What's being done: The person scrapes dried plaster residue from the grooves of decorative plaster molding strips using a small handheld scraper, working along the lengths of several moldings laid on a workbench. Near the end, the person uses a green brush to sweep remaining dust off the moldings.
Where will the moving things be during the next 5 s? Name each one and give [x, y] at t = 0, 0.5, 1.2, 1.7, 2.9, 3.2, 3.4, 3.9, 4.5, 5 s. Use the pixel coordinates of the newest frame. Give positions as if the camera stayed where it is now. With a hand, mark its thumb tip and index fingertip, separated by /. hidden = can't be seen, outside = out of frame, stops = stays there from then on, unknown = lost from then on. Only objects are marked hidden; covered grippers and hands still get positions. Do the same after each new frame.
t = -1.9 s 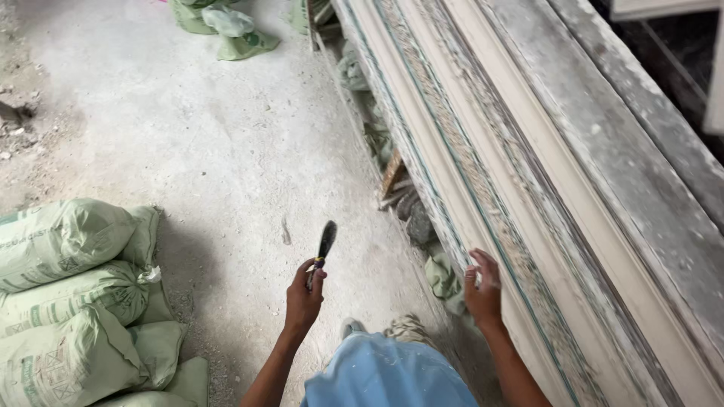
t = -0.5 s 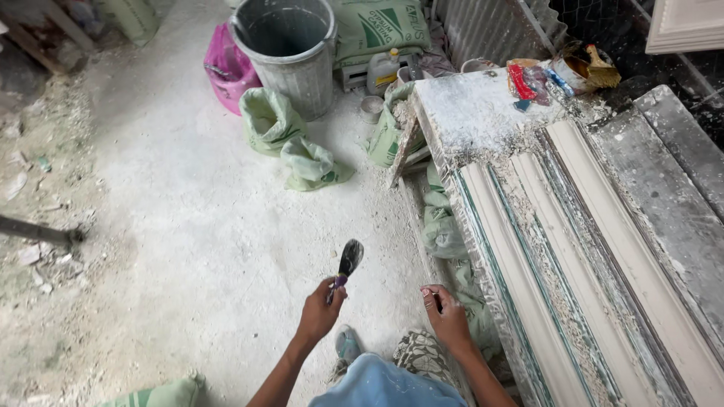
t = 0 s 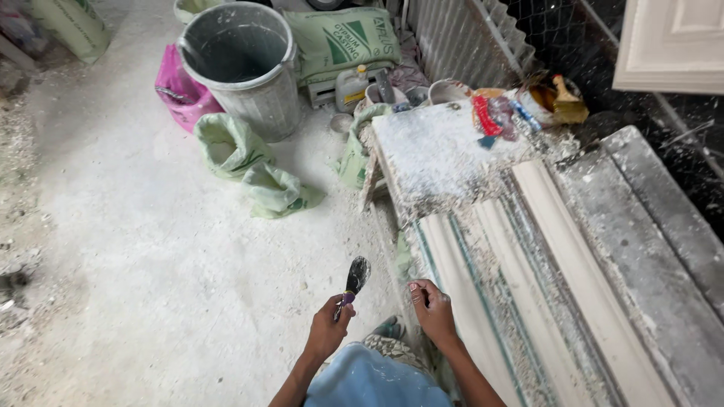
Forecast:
purple-handled metal scraper: [352, 289] [402, 245] [457, 186] [469, 182] [456, 182] [448, 172] [450, 171] [458, 167] stops
left hand: [350, 305]/[348, 296] [391, 270]/[388, 262] [435, 216]/[436, 217] [444, 205]/[442, 202] [428, 208]/[427, 195] [422, 199]/[422, 183] [421, 200]/[425, 178] [494, 187]/[491, 174] [481, 195]/[482, 176] [543, 195]/[538, 200]
right hand: [413, 288]/[411, 287] [451, 271]/[448, 272] [492, 315]/[485, 318] [481, 338]/[475, 339] [467, 338]/[452, 344] [469, 341]/[453, 345] [472, 341]/[457, 345] [520, 353]/[499, 354] [516, 356]/[514, 354] outside

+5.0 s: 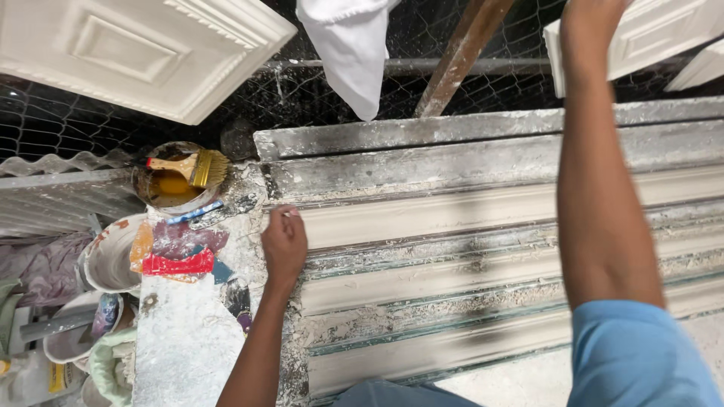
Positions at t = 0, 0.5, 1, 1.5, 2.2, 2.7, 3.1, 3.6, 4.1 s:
green hand brush: hidden hidden [321, 296] [274, 273] [346, 246] [258, 218] [276, 200] [288, 205] [353, 210]
left hand: [295, 212]/[297, 213] [333, 253]/[329, 242] [314, 289]/[312, 281] [276, 271]/[267, 264] [337, 253]/[336, 243] [249, 212]/[244, 217] [274, 212]/[273, 206] [297, 203]/[285, 193] [331, 189]/[325, 182]

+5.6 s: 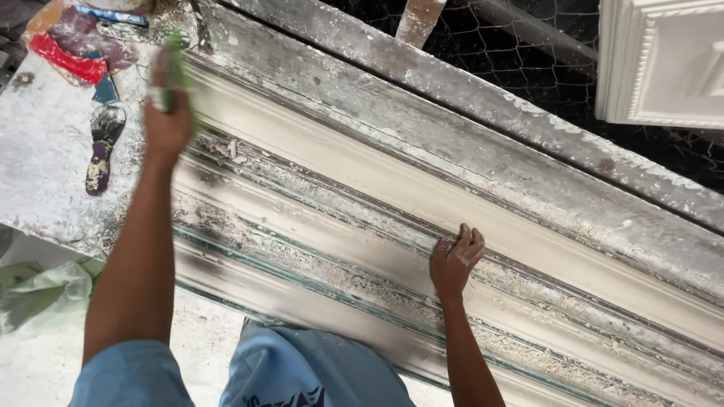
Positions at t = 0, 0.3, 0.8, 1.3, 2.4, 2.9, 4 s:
green hand brush: [175, 81] [398, 192] [229, 165] [131, 125] [302, 241] [209, 272] [183, 222]
left hand: [200, 85]/[188, 53] [391, 204]/[394, 171] [237, 138]/[233, 136] [163, 135]/[148, 100] [291, 236]/[292, 209] [192, 277]/[190, 253] [165, 235]/[174, 218]
right hand: [447, 240]/[464, 227] [455, 238]/[471, 224] [462, 268]/[472, 251] [418, 242]/[418, 238] [329, 229]/[332, 225] [308, 224]/[307, 209] [303, 233]/[301, 221]

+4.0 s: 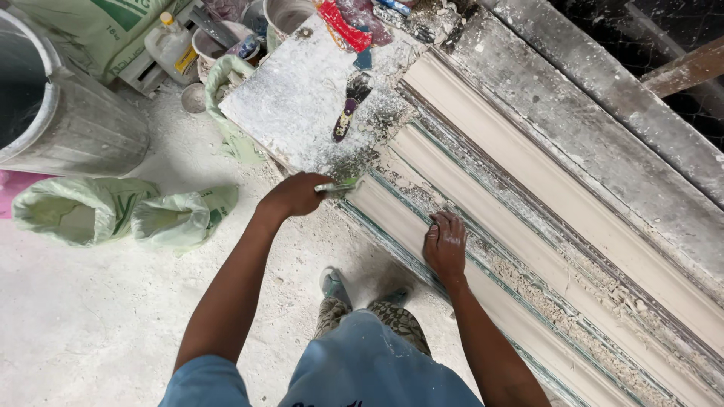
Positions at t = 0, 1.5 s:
green hand brush: [339, 187] [334, 150]
left hand: [324, 193]/[332, 180] [339, 153]/[323, 124]
right hand: [434, 227]/[434, 216] [502, 316]/[497, 317]

